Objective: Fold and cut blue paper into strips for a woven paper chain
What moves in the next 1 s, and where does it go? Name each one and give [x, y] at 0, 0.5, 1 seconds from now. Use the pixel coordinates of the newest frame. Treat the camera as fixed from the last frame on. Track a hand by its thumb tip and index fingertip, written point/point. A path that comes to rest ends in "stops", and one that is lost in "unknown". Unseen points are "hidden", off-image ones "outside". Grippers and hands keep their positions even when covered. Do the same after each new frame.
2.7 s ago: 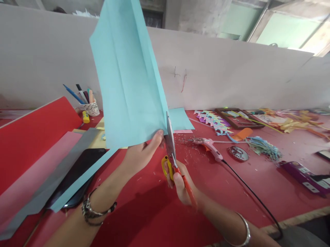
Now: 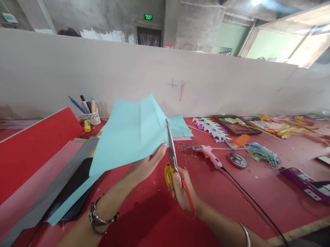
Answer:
large light blue paper sheet: [133, 132] [118, 145] [114, 128]
left hand: [166, 146]/[170, 148] [152, 146]/[157, 145] [151, 143]/[150, 139]
right hand: [174, 172]/[172, 187] [170, 179]/[169, 183] [167, 181]/[170, 181]

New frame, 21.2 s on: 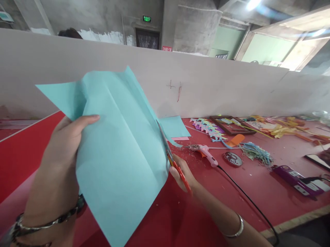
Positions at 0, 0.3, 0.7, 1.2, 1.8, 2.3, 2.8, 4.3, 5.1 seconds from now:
large light blue paper sheet: [113, 144] [113, 146] [112, 145] [112, 145] [112, 145] [111, 144] [108, 141] [122, 146] [121, 148]
left hand: [103, 115]/[99, 113] [102, 118]/[95, 114] [101, 117]/[97, 112] [101, 118]/[96, 115] [101, 119]/[96, 113] [100, 119]/[91, 117] [98, 118]/[84, 118] [113, 122]/[104, 112] [111, 123]/[104, 113]

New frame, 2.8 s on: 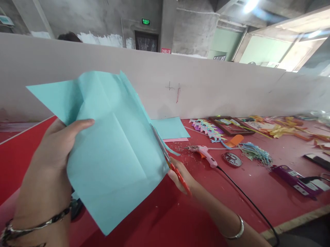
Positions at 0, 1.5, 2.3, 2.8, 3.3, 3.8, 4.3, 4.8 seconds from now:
large light blue paper sheet: [106, 143] [120, 148] [118, 150] [117, 152] [114, 145] [112, 146] [123, 153] [130, 155]
left hand: [94, 120]/[81, 120] [110, 124]/[101, 114] [108, 125]/[102, 114] [109, 124]/[104, 116] [104, 121]/[99, 112] [104, 123]/[94, 116] [116, 128]/[110, 119] [123, 128]/[118, 121]

